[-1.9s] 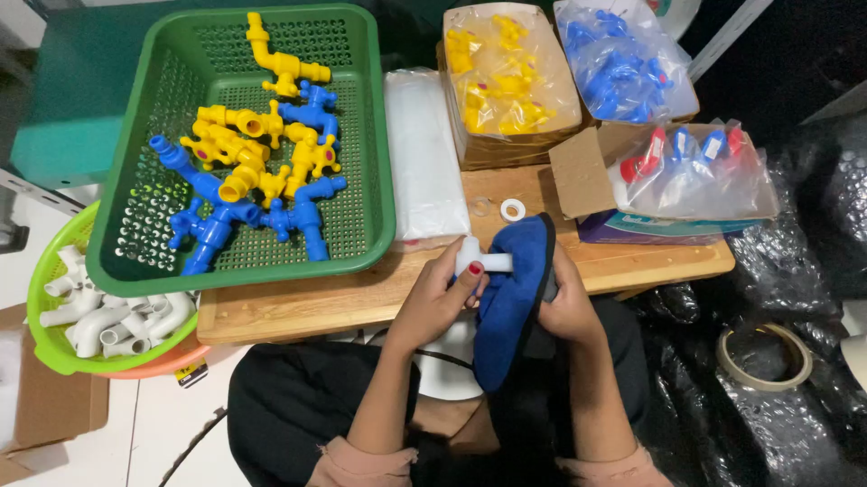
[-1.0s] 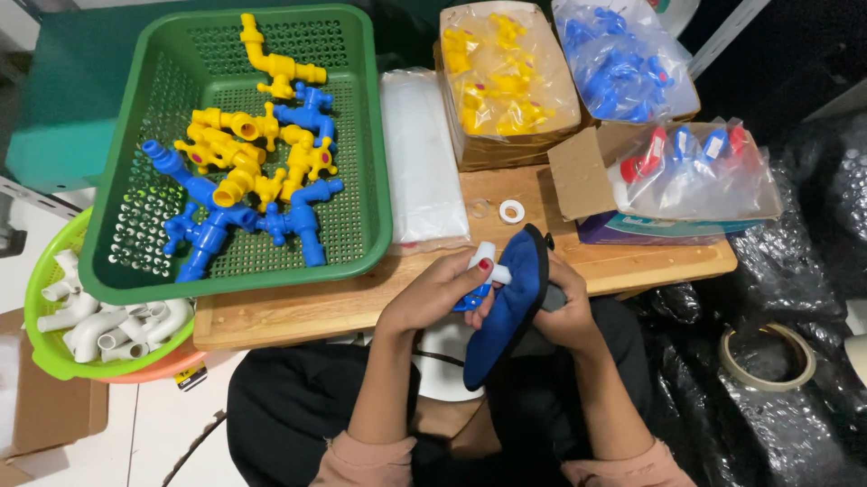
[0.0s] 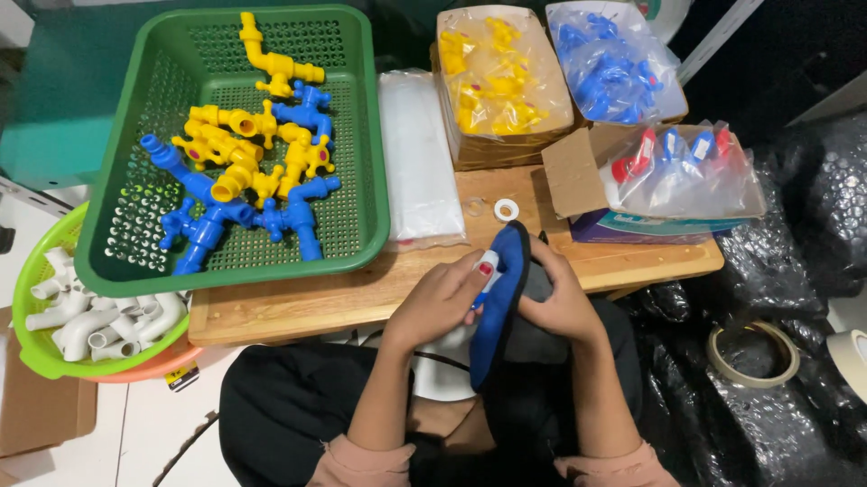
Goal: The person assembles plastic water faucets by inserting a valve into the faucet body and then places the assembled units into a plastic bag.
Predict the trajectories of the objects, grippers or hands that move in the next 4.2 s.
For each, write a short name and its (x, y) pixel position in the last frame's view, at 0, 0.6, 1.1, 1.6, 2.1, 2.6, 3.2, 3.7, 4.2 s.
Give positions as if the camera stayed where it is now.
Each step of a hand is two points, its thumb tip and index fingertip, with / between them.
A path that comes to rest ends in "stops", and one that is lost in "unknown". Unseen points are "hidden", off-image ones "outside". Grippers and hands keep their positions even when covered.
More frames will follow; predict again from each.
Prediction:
white plastic faucet with blue handle: (485, 275) (488, 270) (489, 272) (487, 270) (484, 269) (486, 272) (484, 279) (500, 282) (528, 240)
blue and gray cloth: (507, 304) (506, 306) (507, 307) (502, 308) (498, 310) (502, 307) (509, 304) (517, 311) (526, 286)
left hand: (487, 269)/(493, 268) (488, 265)/(495, 279) (489, 267)/(493, 285) (488, 267)/(491, 274) (486, 267)/(486, 279) (488, 269)/(489, 286) (470, 246)/(490, 261) (453, 231)/(484, 258) (440, 236)/(484, 226)
right hand: (509, 288)/(511, 247) (508, 285)/(500, 262) (517, 280)/(505, 266) (502, 279)/(496, 253) (493, 282)/(486, 252) (509, 294)/(503, 249) (520, 291)/(519, 251) (531, 271)/(525, 258) (550, 264)/(565, 227)

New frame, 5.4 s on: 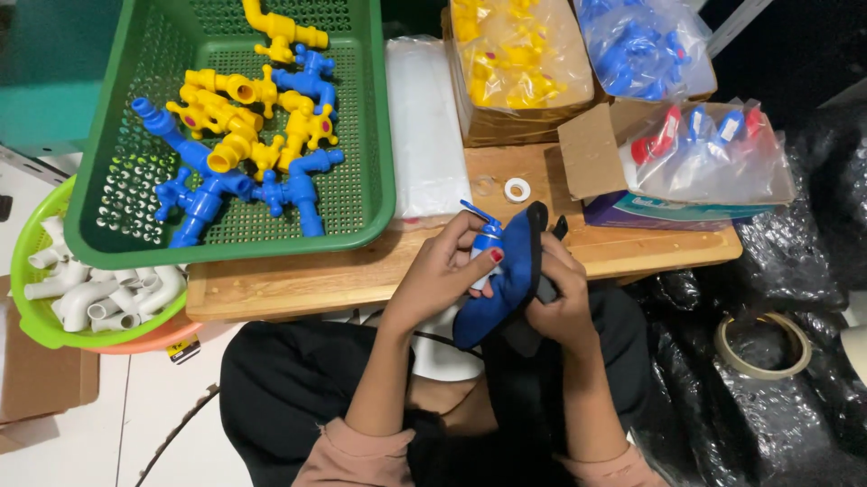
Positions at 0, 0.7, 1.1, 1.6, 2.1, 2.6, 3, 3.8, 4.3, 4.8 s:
white plastic faucet with blue handle: (484, 253) (486, 248) (490, 252) (495, 255) (503, 265) (498, 271) (485, 297) (489, 262) (490, 248) (493, 251)
blue and gray cloth: (509, 280) (504, 287) (512, 287) (511, 290) (526, 304) (527, 297) (557, 285) (525, 299) (523, 293) (526, 290)
left hand: (500, 257)/(496, 237) (493, 254)/(493, 217) (494, 261)/(494, 221) (491, 263)/(491, 221) (505, 265)/(507, 240) (502, 281)/(507, 244) (482, 275)/(502, 270) (497, 296)/(488, 220) (488, 268)/(498, 221) (494, 271)/(500, 234)
right hand: (511, 269)/(512, 271) (508, 273)/(508, 263) (518, 262)/(531, 287) (510, 289)/(512, 253) (523, 288)/(542, 276) (538, 259)/(538, 251) (554, 275)/(545, 258) (541, 263)/(543, 255) (554, 261)/(553, 274) (547, 261)/(559, 284)

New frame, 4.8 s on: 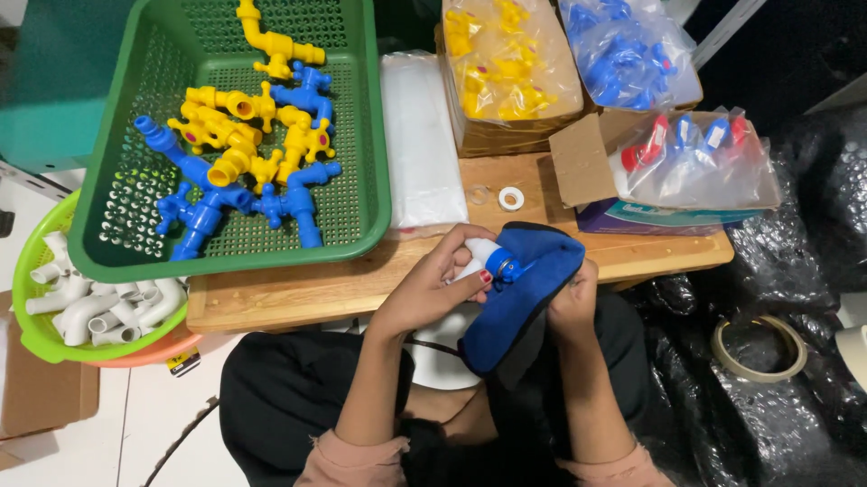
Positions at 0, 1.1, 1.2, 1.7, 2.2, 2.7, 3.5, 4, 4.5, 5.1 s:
blue and gray cloth: (523, 295) (515, 293) (511, 294) (505, 300) stops
left hand: (490, 276)/(495, 239) (489, 280)/(496, 248) (488, 277)/(499, 248) (472, 256)/(490, 248) (473, 260)/(490, 250) (471, 261)/(489, 250) stops
right hand: (543, 265)/(556, 288) (541, 255)/(536, 267) (533, 255)/(532, 275) (514, 281)/(516, 283) (514, 284)/(516, 285) stops

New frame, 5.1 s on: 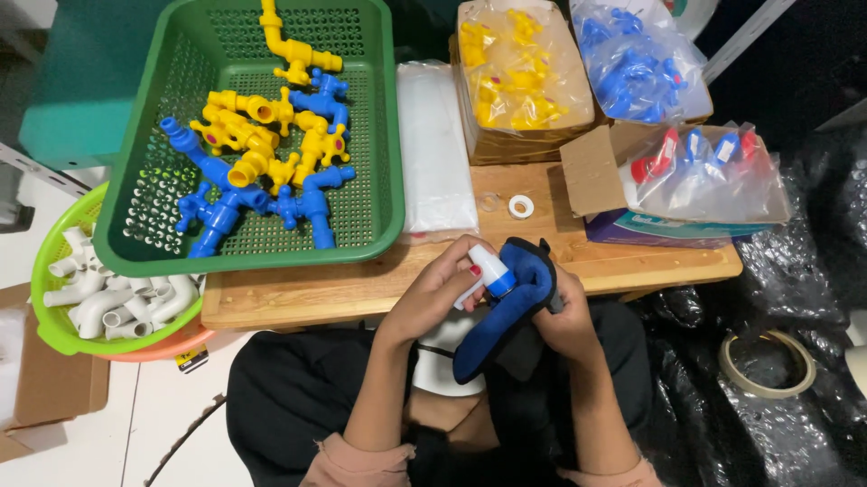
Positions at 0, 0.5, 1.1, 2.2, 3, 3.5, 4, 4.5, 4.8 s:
blue and gray cloth: (511, 308) (514, 311) (514, 320) (516, 321) (519, 315) (523, 319) (544, 298) (509, 299) (506, 302)
right hand: (523, 293)/(525, 291) (522, 287)/(525, 269) (513, 310)/(515, 295) (519, 309)/(527, 298) (525, 297)/(527, 287) (526, 300)/(522, 285) (578, 268)/(565, 252) (529, 260)/(525, 272) (539, 251)/(535, 285)

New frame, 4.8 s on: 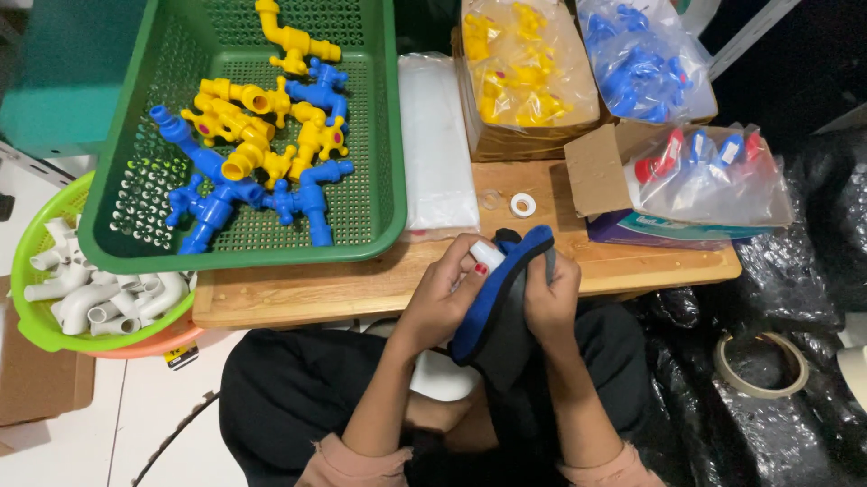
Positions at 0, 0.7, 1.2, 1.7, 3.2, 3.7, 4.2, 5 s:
white plastic faucet with blue handle: (486, 257) (488, 257) (490, 254) (487, 253) (501, 288) (489, 286) (528, 253) (512, 260)
blue and gray cloth: (504, 302) (501, 300) (501, 293) (499, 298) (548, 300) (515, 327) (510, 308) (513, 304)
left hand: (483, 265)/(496, 252) (477, 258)/(491, 248) (483, 261)/(491, 247) (474, 258)/(478, 238) (494, 299)/(488, 270) (512, 287)/(489, 264) (515, 264)/(505, 260) (493, 257)/(497, 267)
right hand: (538, 251)/(534, 285) (503, 284)/(515, 268) (490, 273)/(504, 258) (533, 254)/(514, 271) (575, 281)/(565, 297) (498, 328)/(501, 272) (532, 268)/(540, 227) (553, 264)/(549, 256)

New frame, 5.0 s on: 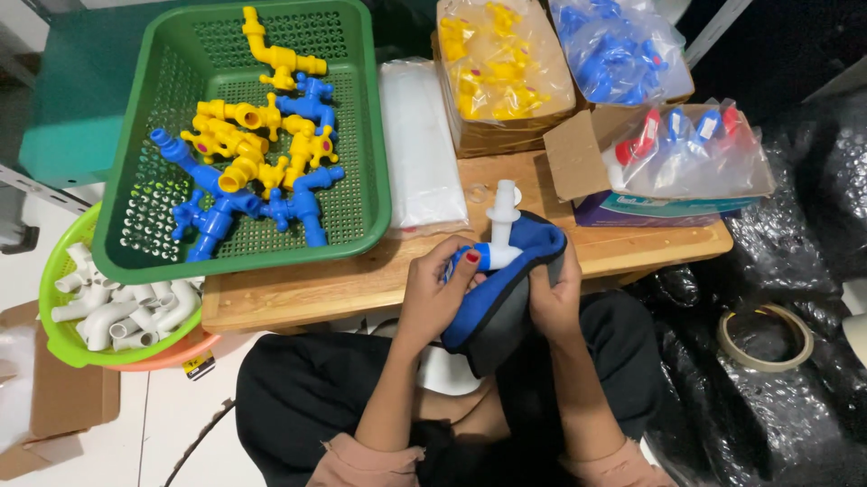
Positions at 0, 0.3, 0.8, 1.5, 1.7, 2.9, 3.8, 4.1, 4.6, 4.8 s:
white plastic faucet with blue handle: (496, 250) (501, 253) (499, 251) (502, 261) (509, 274) (426, 408) (448, 299) (461, 304) (450, 319) (439, 313)
blue and gray cloth: (503, 294) (491, 310) (499, 298) (511, 305) (511, 303) (485, 284) (395, 233) (411, 240) (414, 244) (419, 236)
left hand: (476, 249)/(483, 259) (498, 269)/(493, 261) (488, 256)/(486, 264) (500, 280)/(493, 268) (509, 290)/(492, 289) (398, 433)/(435, 395) (432, 301)/(435, 288) (459, 323)/(438, 297) (444, 335)/(374, 279) (419, 314)/(414, 277)
right hand: (538, 252)/(534, 245) (512, 273)/(519, 261) (523, 268)/(532, 262) (553, 252)/(540, 240) (527, 269)/(536, 226) (502, 209)/(527, 155) (405, 209)/(400, 165) (425, 212)/(408, 188) (412, 196)/(411, 200) (467, 186)/(444, 165)

